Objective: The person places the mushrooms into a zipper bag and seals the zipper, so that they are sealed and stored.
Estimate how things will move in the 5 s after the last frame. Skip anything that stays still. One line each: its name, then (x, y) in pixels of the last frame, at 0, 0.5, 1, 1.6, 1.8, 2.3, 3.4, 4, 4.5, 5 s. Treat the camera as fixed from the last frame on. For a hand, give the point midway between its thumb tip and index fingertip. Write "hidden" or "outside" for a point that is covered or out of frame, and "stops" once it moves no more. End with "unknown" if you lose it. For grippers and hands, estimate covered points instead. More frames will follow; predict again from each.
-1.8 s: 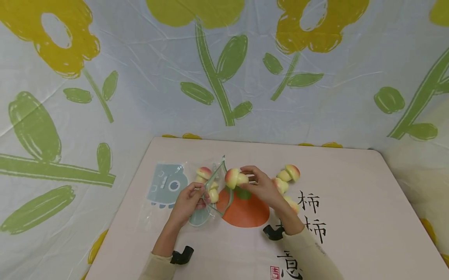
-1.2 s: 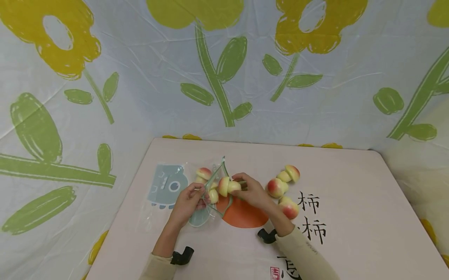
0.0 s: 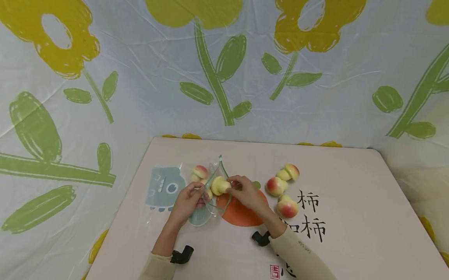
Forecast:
red-capped yellow toy mushroom: (220, 186) (217, 185) (217, 185) (211, 188) (207, 190) stops
right hand: (227, 187) (222, 188) (225, 186) (224, 186) (222, 188) (224, 191) (260, 181) (288, 163) (297, 159) (294, 166)

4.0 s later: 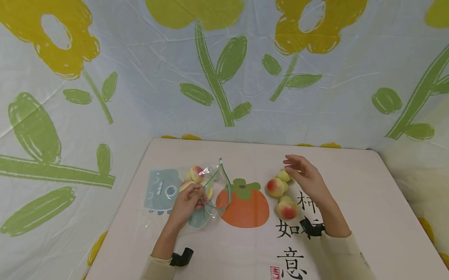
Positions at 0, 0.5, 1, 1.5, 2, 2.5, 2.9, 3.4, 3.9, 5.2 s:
red-capped yellow toy mushroom: (286, 175) (286, 175) (288, 173) (288, 173) (289, 173) (291, 169) (289, 168) (275, 171) (253, 174) (222, 181)
right hand: (288, 164) (297, 159) (294, 167) (293, 169) (294, 168) (297, 164) (295, 164) (280, 168) (257, 170) (224, 180)

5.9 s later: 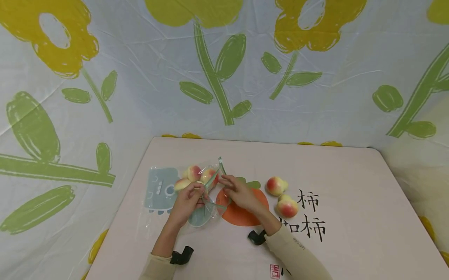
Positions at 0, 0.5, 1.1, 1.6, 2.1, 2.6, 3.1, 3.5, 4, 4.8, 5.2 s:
right hand: (223, 184) (221, 185) (225, 185) (235, 182) (255, 179) (284, 182) (296, 187) (295, 197) (291, 200) (289, 201) (293, 199)

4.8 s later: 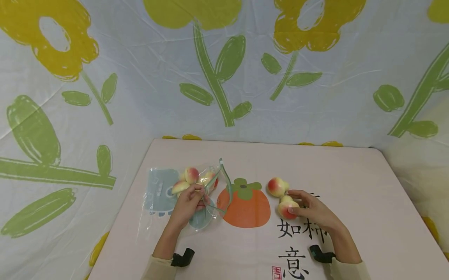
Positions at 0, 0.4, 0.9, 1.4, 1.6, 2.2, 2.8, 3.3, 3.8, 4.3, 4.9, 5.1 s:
red-capped yellow toy mushroom: (288, 207) (290, 205) (289, 196) (270, 182) (259, 180) (233, 185) (216, 195) (217, 194) (217, 196) (219, 201) (205, 214) (205, 214)
right hand: (290, 202) (294, 200) (294, 192) (272, 180) (262, 177) (234, 181) (226, 187) (224, 188) (226, 189) (229, 194) (225, 197) (223, 199)

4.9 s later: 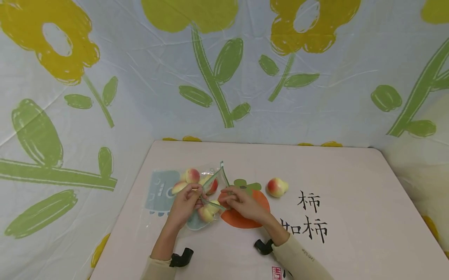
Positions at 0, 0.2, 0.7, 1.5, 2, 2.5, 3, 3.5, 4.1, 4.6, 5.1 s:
right hand: (225, 198) (223, 200) (227, 198) (250, 189) (265, 181) (283, 174) (288, 176) (284, 184) (284, 186) stops

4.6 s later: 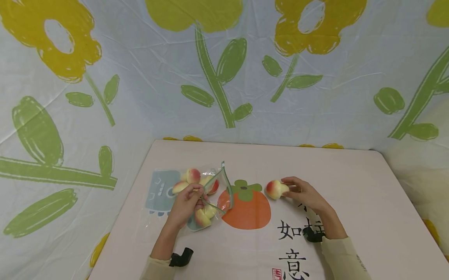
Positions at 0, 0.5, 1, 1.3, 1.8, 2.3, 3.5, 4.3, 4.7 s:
red-capped yellow toy mushroom: (276, 189) (276, 188) (266, 186) (255, 185) (240, 185) (228, 189) (217, 194) (213, 193) (209, 197)
right hand: (284, 189) (284, 189) (273, 187) (263, 185) (247, 184) (235, 187) (223, 192) stops

